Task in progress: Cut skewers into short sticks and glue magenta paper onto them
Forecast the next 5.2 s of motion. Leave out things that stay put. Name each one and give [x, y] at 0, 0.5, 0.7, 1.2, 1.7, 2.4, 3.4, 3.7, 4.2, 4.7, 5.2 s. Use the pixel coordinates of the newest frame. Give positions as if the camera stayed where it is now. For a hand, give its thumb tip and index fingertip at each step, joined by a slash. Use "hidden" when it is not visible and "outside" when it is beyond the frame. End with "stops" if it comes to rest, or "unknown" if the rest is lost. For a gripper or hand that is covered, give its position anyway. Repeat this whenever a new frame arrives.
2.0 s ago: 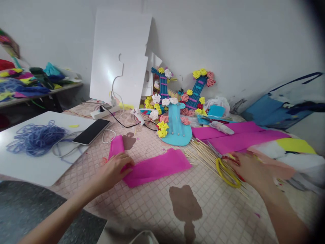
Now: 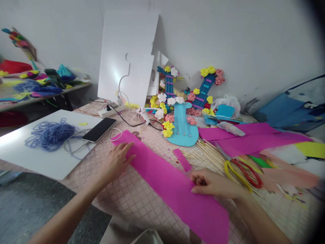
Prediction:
long magenta paper sheet: [165, 182] [162, 183] [164, 181] [203, 160] [240, 147] [239, 146] [236, 145] [237, 142] [242, 137] [235, 140] [235, 140]
small magenta paper strip: [182, 160] [182, 160] [182, 160] [182, 160] [182, 160] [191, 160] [180, 171] stops
left hand: [134, 154]/[133, 144] [136, 153]/[135, 145] [135, 153]/[136, 144] [147, 159]/[148, 153] [166, 162]/[168, 158] [182, 158]/[179, 160] [176, 159]/[176, 160] [174, 157]/[173, 159] [170, 156]/[170, 157] [169, 155]/[169, 156] [169, 154]/[168, 154]
right hand: [191, 191]/[198, 188] [191, 201]/[198, 197] [197, 195]/[204, 194] [247, 154]/[250, 156] [255, 117]/[259, 121] [199, 157]/[196, 154] [208, 147]/[204, 146] [208, 142]/[207, 143] [212, 137]/[210, 137] [201, 157]/[200, 159] [199, 162]/[198, 162]

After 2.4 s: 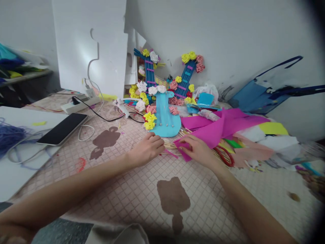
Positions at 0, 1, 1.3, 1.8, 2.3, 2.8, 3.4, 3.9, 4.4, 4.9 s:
long magenta paper sheet: [216, 132] [214, 131] [214, 128] [219, 123] [212, 127] stops
small magenta paper strip: [170, 153] [162, 164] [162, 164] [162, 164] [162, 164] [162, 164] [163, 165] [162, 163] [159, 161] [157, 161]
short wooden stick: hidden hidden hidden hidden hidden hidden [171, 151] [164, 162] [160, 163] [156, 162]
left hand: [163, 151]/[161, 152] [159, 152]/[158, 153] [156, 151]/[155, 152] [152, 149]/[152, 151] [151, 149]/[151, 150] [151, 148]/[150, 148] [154, 158]/[156, 156] [152, 157]/[155, 155] [152, 158]/[156, 154] [155, 157]/[156, 157]
right hand: [180, 147]/[177, 144] [189, 136]/[185, 135] [189, 131]/[188, 132] [192, 125]/[191, 125] [183, 147]/[182, 148] [181, 152]/[179, 152] [181, 155]/[180, 155] [171, 162]/[169, 164] [168, 164]/[168, 166] [163, 163]/[163, 164]

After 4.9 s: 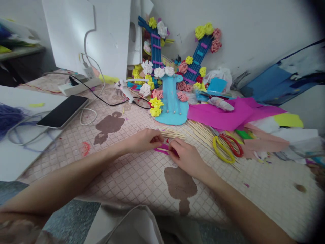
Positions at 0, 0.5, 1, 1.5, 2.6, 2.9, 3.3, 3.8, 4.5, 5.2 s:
small magenta paper strip: [163, 148] [168, 150] [167, 147] [167, 145] [172, 146] [172, 146] [172, 145] [171, 144] stops
short wooden stick: [162, 150] [166, 151] [165, 151] [170, 142] [169, 140] stops
left hand: [162, 145]/[163, 145] [161, 148]/[162, 146] [162, 148]/[161, 148] [164, 142]/[164, 143] [169, 145]/[165, 140] [168, 142]/[165, 140] [167, 141]/[165, 138] stops
right hand: [170, 151]/[170, 152] [175, 146]/[173, 146] [169, 150]/[168, 148] [171, 144]/[171, 143] [171, 143]/[173, 143] [171, 141]/[168, 143] [170, 143]/[169, 143] [173, 141]/[173, 143] [173, 141]/[173, 142] [173, 140]/[173, 140]

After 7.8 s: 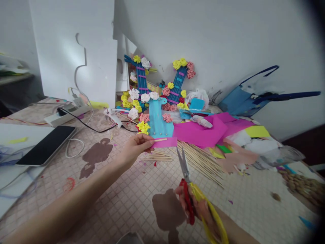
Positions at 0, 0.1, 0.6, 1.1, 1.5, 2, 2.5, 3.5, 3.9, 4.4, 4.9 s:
red and yellow scissors: [189, 186] [186, 182] [177, 173] [175, 168] [174, 168] [174, 168] [197, 170] [196, 166] stops
small magenta paper strip: [164, 142] [164, 140] [161, 139] [160, 140] [160, 141] [160, 141] [151, 149] [116, 163] [107, 160] [106, 164] [113, 178]
short wooden stick: [160, 140] [160, 137] [158, 136] [159, 137] [159, 137] [159, 138] [151, 147] [116, 158] [107, 157] [107, 161] [116, 174]
white hot glue gun: [114, 117] [114, 117] [114, 117] [114, 117] [114, 117] [114, 117] [114, 117] [114, 117] [113, 118] [114, 108] [110, 119]
left hand: [156, 143]/[153, 142] [155, 140]/[153, 140] [154, 139]/[152, 139] [154, 140]/[152, 140] [154, 140]/[152, 140] [154, 141]/[152, 140] [147, 148]/[145, 149] [109, 160]/[110, 161] [98, 156]/[99, 160] [96, 160]/[98, 163] [107, 170]/[108, 173]
right hand: [193, 197]/[175, 194] [190, 193]/[173, 190] [178, 178]/[165, 177] [175, 173]/[164, 176] [176, 172]/[166, 177] [174, 173]/[167, 180] [192, 173]/[194, 173] [114, 160]/[118, 161] [115, 125]/[117, 122] [107, 114]/[111, 119] [109, 130]/[112, 132]

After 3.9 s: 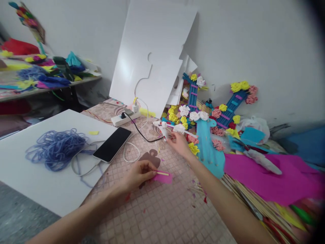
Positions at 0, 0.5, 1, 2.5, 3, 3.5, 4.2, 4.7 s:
small magenta paper strip: [162, 178] [161, 182] [164, 199] stops
short wooden stick: [162, 174] [162, 178] [165, 195] [163, 192] stops
white hot glue gun: [165, 130] [172, 124] [172, 136] [173, 153] [173, 153] [173, 153] [173, 153] [167, 155]
light blue guitar craft with paper flowers: [207, 146] [207, 146] [207, 146] [204, 149] [203, 149] [206, 149] [211, 128] [210, 130]
left hand: [160, 173]/[155, 174] [158, 177]/[155, 177] [162, 189]/[162, 192] [171, 179]/[174, 175] [173, 178]/[176, 175] [169, 173]/[172, 168] [167, 173]/[173, 167] [166, 174]/[172, 170]
right hand: [167, 139]/[168, 136] [166, 128]/[166, 132] [168, 146]/[167, 147] [215, 151]/[212, 141] [215, 142]/[212, 139] [208, 136]/[207, 137] [216, 120]/[219, 123] [179, 158]/[172, 151]

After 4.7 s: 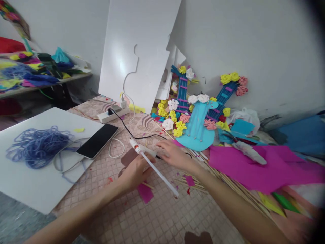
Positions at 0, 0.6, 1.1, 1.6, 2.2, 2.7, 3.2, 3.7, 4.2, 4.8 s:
white hot glue gun: [141, 149] [154, 147] [171, 168] [171, 178] [163, 188] [157, 188] [156, 185] [152, 183] [153, 184] [157, 188]
left hand: [149, 168]/[155, 164] [143, 171]/[145, 174] [138, 180]/[139, 180] [144, 183]/[145, 186] [141, 183]/[144, 185] [140, 183]/[144, 184] [141, 181]/[145, 182] [141, 181]/[145, 183] stops
right hand: [163, 153]/[156, 145] [158, 156]/[155, 150] [175, 174]/[172, 166] [177, 185]/[177, 183] [174, 197]/[176, 193] [168, 196]/[170, 195] [168, 194]/[169, 191] [164, 192]/[167, 190] [166, 194]/[169, 192] [170, 199]/[170, 192]

